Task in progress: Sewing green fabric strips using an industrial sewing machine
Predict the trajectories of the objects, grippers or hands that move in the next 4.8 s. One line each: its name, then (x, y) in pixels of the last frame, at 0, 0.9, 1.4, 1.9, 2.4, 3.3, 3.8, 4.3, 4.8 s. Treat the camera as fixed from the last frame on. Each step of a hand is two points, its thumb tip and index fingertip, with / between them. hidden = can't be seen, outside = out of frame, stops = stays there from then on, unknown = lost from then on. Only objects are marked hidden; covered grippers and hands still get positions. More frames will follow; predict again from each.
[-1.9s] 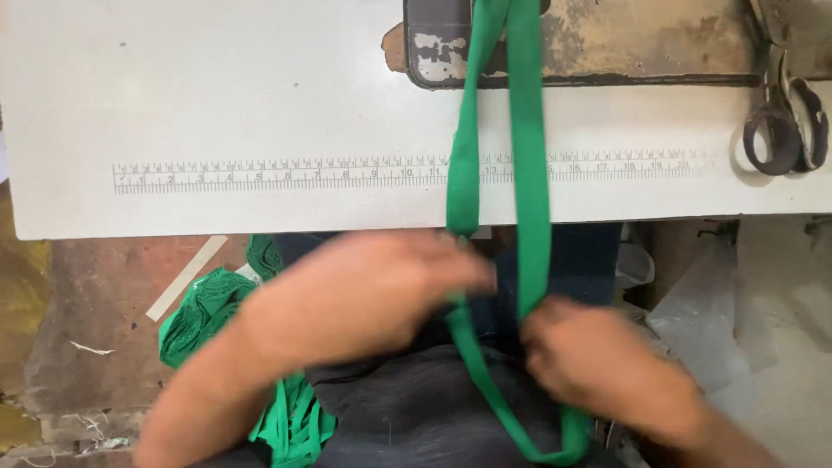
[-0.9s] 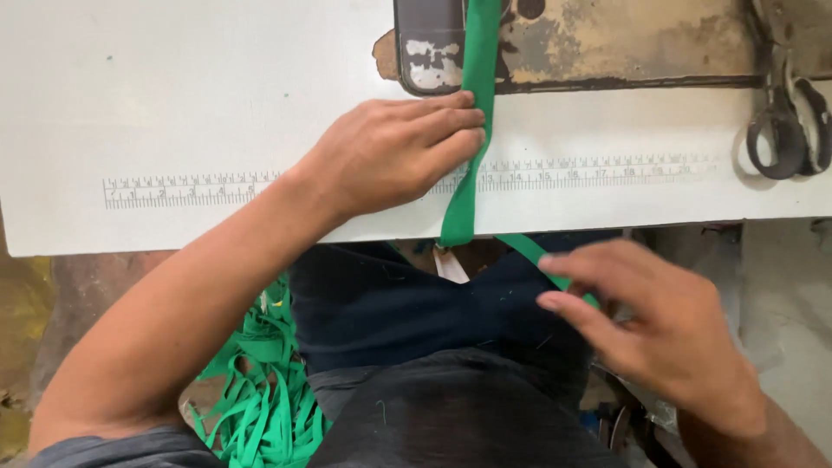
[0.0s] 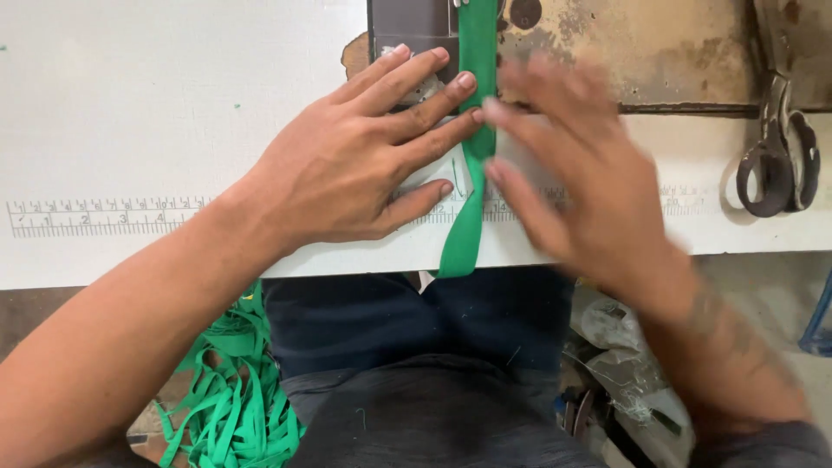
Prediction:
green fabric strip: (478, 143) (484, 190) (480, 171) stops
left hand: (456, 192)/(485, 112) (453, 220)/(490, 156) (451, 220)/(478, 173) (451, 223)/(481, 171) unknown
right hand: (491, 165)/(487, 108) (470, 215)/(481, 109) (470, 197)/(467, 127) (473, 183)/(468, 127) (473, 190)/(468, 132) stops

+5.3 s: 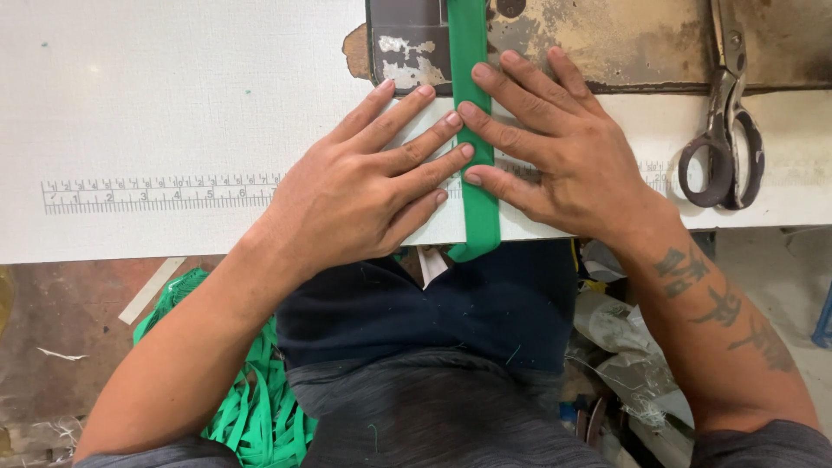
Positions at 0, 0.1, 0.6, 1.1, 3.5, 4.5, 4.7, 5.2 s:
green fabric strip: (478, 146) (478, 144) (478, 145) (478, 144) (476, 113) (470, 118) stops
right hand: (469, 170)/(461, 107) (469, 169)/(461, 108) (470, 169)/(462, 107) (469, 170)/(461, 106) (471, 89)/(463, 27) (466, 114)/(461, 39) (469, 123)/(463, 44) (469, 119)/(461, 54)

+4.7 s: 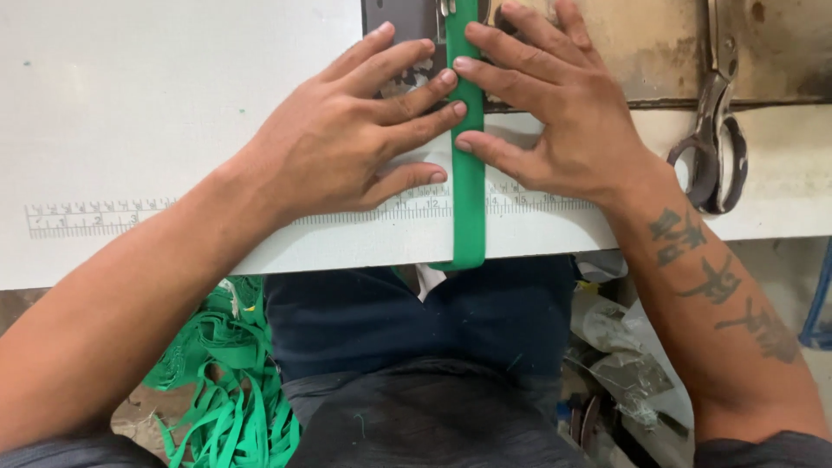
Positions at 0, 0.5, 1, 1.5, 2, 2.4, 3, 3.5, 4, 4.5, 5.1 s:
green fabric strip: (469, 140) (469, 144) (472, 141) (473, 138) (475, 138) (475, 140) (474, 141) (475, 141) (475, 153) (474, 173) (475, 161)

